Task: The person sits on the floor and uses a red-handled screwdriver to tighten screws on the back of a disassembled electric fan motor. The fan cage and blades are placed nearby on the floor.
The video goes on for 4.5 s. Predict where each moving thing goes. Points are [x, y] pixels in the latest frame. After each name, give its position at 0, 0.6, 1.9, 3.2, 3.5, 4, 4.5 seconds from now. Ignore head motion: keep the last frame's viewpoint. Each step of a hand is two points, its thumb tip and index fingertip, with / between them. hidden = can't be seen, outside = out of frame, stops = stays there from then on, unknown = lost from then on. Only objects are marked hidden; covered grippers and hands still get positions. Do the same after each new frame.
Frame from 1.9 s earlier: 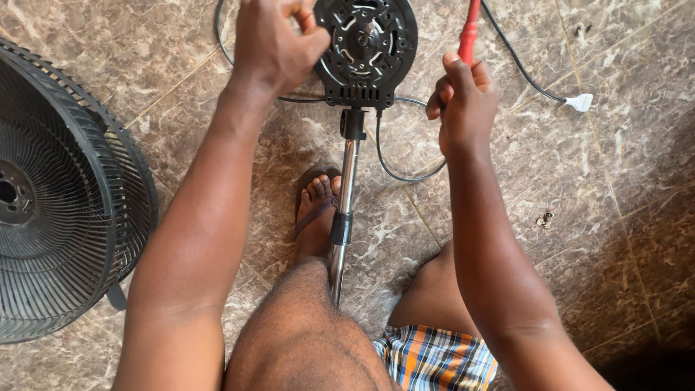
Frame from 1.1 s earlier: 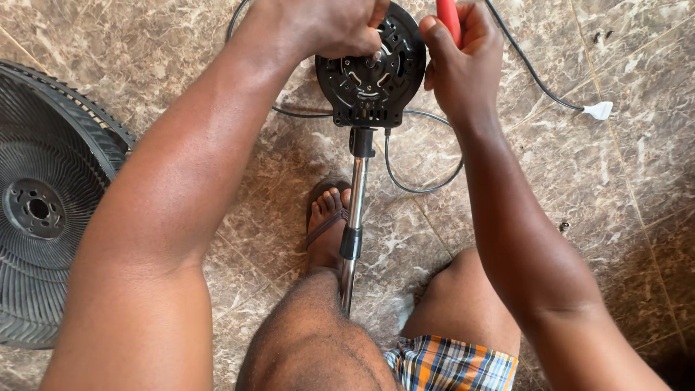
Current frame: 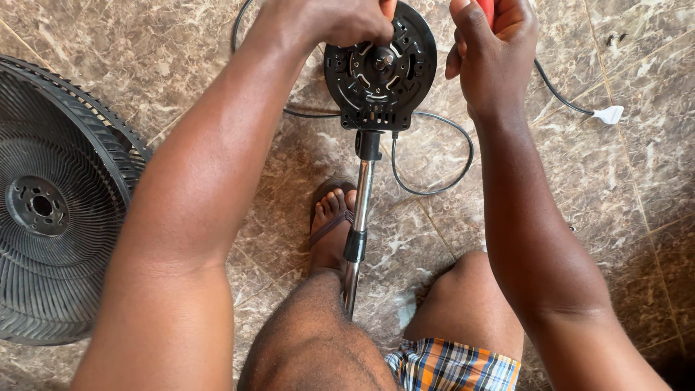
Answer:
red-handled screwdriver: [485, 11] [456, 11] [426, 12] [411, 8] [416, 4] [394, 8] [356, 15]
black fan motor on chrome pole: [380, 67] [375, 67] [374, 73] [368, 70] [367, 68] stops
left hand: [383, 33]/[381, 32] [375, 33]/[376, 30] [363, 40]/[356, 5] [360, 40]/[354, 4] [359, 39]/[353, 3] [354, 35]/outside [354, 37]/[363, 21]
right hand: [465, 1]/[464, 2] [432, 11]/[442, 1] [389, 37]/outside [384, 36]/outside [384, 33]/outside outside outside

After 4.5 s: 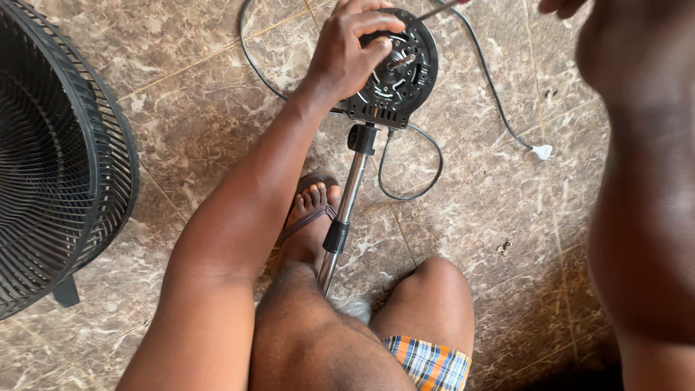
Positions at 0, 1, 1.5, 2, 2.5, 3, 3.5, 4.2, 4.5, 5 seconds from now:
red-handled screwdriver: [447, 7] [437, 9] [437, 11] outside outside outside [484, 4] outside [446, 6] outside
black fan motor on chrome pole: [393, 67] [392, 73] [392, 72] [391, 72] [374, 74] [374, 71] [391, 70] [398, 69] [392, 71] [391, 67]
left hand: [386, 43]/[397, 31] [399, 53]/[399, 41] [399, 53]/[398, 43] [400, 53]/[396, 43] [384, 49]/[382, 38] [397, 51]/[399, 31] [402, 51]/[402, 34] [411, 50]/[409, 39] [413, 50]/[409, 39] [405, 45]/[398, 40]
right hand: outside outside/[508, 6] outside/[496, 7] unknown

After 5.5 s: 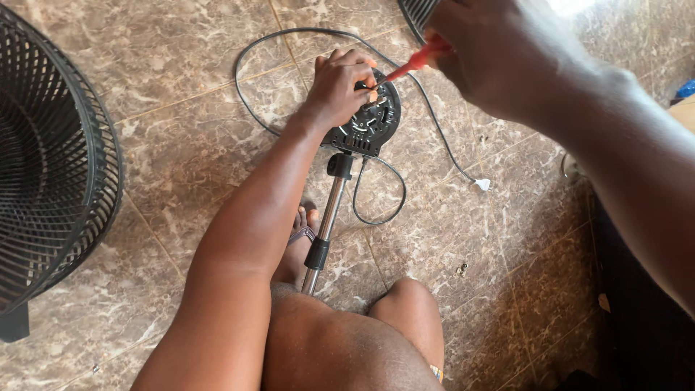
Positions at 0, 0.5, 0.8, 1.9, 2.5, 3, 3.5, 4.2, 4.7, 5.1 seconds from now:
red-handled screwdriver: [418, 61] [414, 51] [412, 50] [402, 57] [401, 62] [546, 80] [456, 181] [436, 183] stops
left hand: [374, 97]/[368, 92] [358, 91]/[371, 73] [374, 95]/[374, 86] [372, 93]/[377, 86] [374, 95]/[378, 87] [371, 89]/[370, 85] [359, 92]/[360, 89] [365, 93]/[361, 88] [364, 86]/[356, 79] unknown
right hand: [418, 55]/[435, 41] [433, 46]/[441, 25] [437, 28]/[442, 25] [428, 43]/[435, 30] [420, 54]/[434, 48] [528, 108]/[516, 120] [429, 210]/[432, 222] [439, 204]/[443, 206] [438, 196]/[438, 199] [463, 178]/[462, 178]

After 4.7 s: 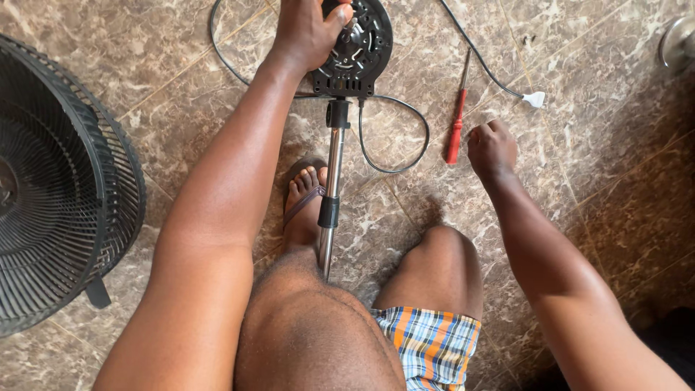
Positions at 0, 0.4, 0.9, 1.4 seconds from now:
right hand: [474, 130]/[475, 134] [503, 105]/[502, 106] [380, 31]/[381, 24] [369, 34]/[370, 32]

